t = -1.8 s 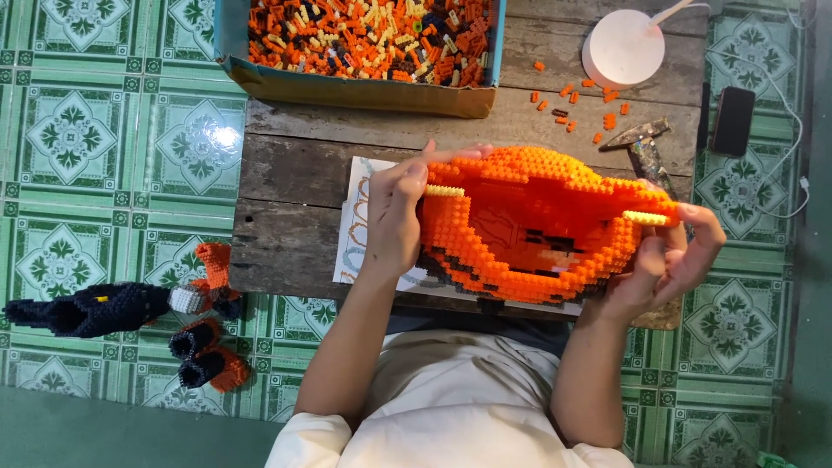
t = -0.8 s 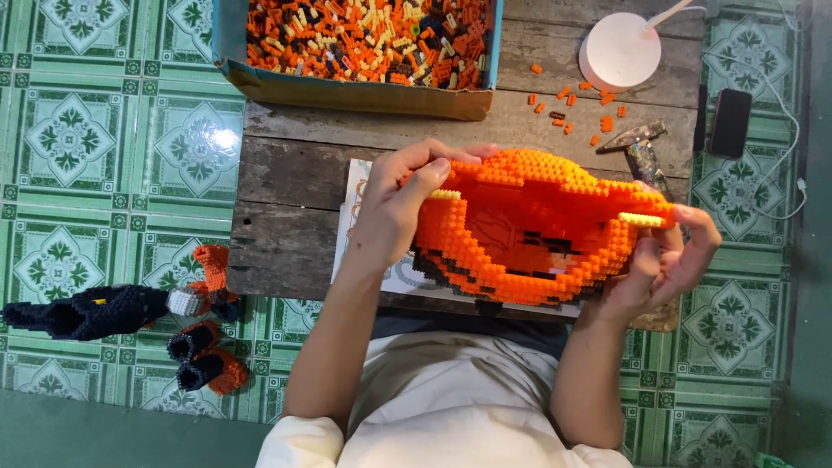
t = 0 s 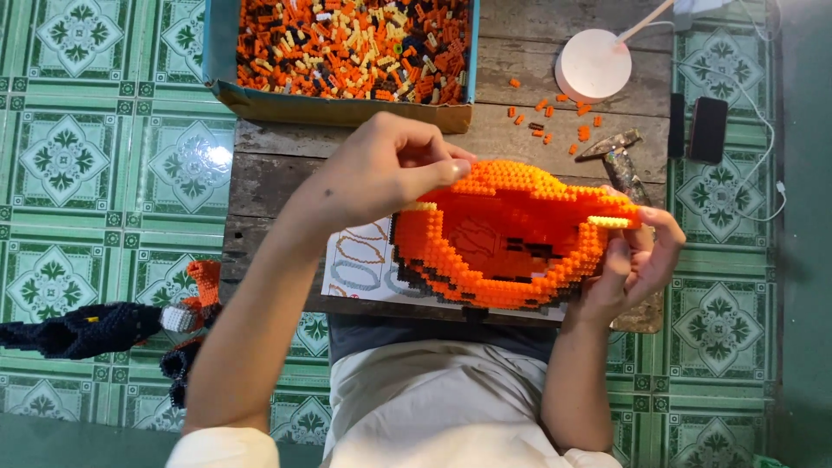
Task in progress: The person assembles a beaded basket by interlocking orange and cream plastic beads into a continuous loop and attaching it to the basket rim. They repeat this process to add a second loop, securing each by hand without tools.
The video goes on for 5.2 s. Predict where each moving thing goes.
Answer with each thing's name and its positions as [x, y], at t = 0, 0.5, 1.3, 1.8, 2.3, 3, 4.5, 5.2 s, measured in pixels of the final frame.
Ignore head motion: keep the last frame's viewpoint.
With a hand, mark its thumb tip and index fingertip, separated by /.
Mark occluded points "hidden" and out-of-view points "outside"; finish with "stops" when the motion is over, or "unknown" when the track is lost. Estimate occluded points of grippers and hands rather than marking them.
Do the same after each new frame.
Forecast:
orange beaded basket: [507, 235] [502, 237] [504, 243] [505, 244] [496, 245] stops
left hand: [460, 178]/[442, 194] [490, 177]/[481, 171] [546, 184]/[541, 185] [556, 184]/[538, 186] [590, 181]/[553, 210] [620, 198]/[583, 208] [654, 226]/[596, 210] [655, 201]/[601, 217]
right hand: [615, 242]/[646, 214] [611, 238]/[638, 212] [619, 240]/[640, 216] [620, 241]/[642, 214] [618, 240]/[636, 216] [616, 242]/[649, 214] [612, 235]/[669, 197] [617, 242]/[679, 198]

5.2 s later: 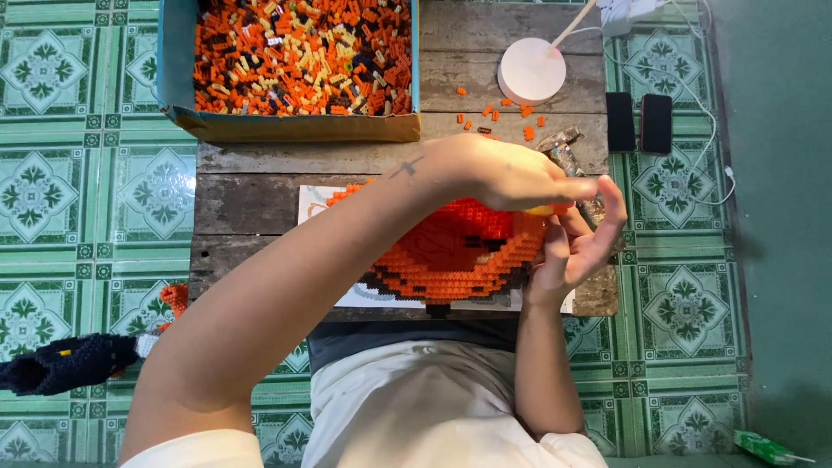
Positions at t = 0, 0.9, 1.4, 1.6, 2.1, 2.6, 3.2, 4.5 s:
orange beaded basket: [452, 241] [449, 241] [458, 278] [455, 282] [452, 249] [452, 258] [449, 261] [446, 197]
left hand: [591, 181]/[553, 204] [565, 206]/[552, 198] [532, 205]/[486, 222] [527, 213]/[493, 229] [529, 190]/[521, 191] [518, 219]/[495, 224] [514, 227]/[491, 244] [521, 239]/[506, 231]
right hand: [563, 224]/[615, 177] [565, 225]/[605, 179] [556, 227]/[600, 181] [557, 227]/[598, 183] [558, 219]/[600, 180] [558, 221]/[597, 179] [557, 217]/[595, 176] [554, 218]/[592, 173]

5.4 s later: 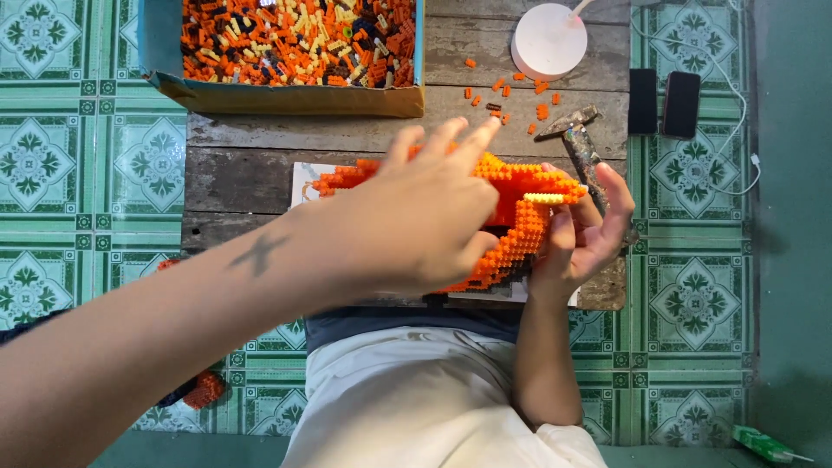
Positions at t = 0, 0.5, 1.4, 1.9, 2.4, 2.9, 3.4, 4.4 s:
orange beaded basket: [504, 218] [433, 215] [429, 213] [434, 210] [429, 202] [428, 197] [434, 200] [436, 205]
left hand: [485, 246]/[454, 236] [406, 300]/[413, 257] [407, 273]/[418, 265] [423, 280]/[406, 221] [424, 273]/[415, 243] [428, 269]/[411, 252] [434, 272]/[415, 238] [430, 280]/[364, 222]
right hand: [559, 217]/[606, 170] [443, 287]/[464, 269] [430, 287]/[450, 264] [401, 295]/[400, 260] [392, 284]/[398, 257] [409, 263]/[403, 242] [403, 272]/[403, 239] [403, 273]/[397, 237]

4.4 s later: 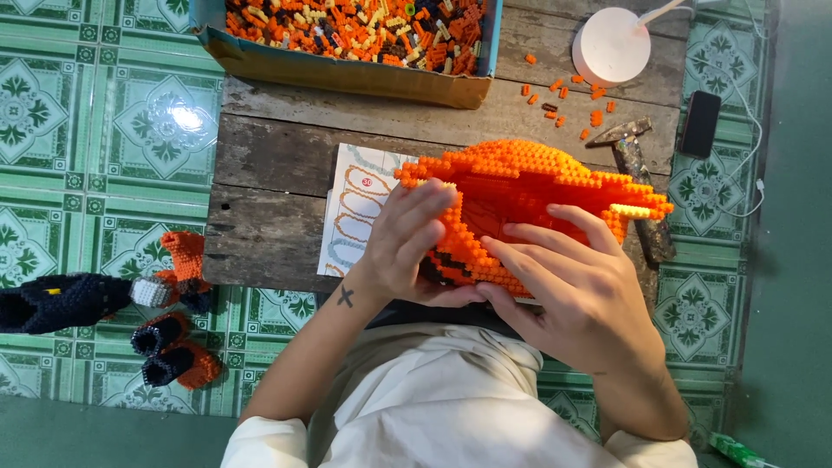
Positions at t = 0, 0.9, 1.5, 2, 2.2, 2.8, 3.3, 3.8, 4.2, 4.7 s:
left hand: [487, 285]/[448, 225] [460, 285]/[431, 202] [463, 260]/[460, 179] [466, 252]/[456, 180] [455, 252]/[444, 183] [465, 244]/[466, 206] [439, 231]/[442, 166] [418, 167]/[455, 141] [423, 165]/[469, 151] [461, 276]/[451, 215]
right hand: [485, 282]/[487, 245] [484, 280]/[487, 244] [487, 280]/[490, 245] [488, 279]/[488, 246] [486, 278]/[489, 244] [487, 276]/[489, 243] [485, 278]/[490, 244] [485, 276]/[488, 244] [486, 269]/[488, 243] [593, 289]/[730, 221]

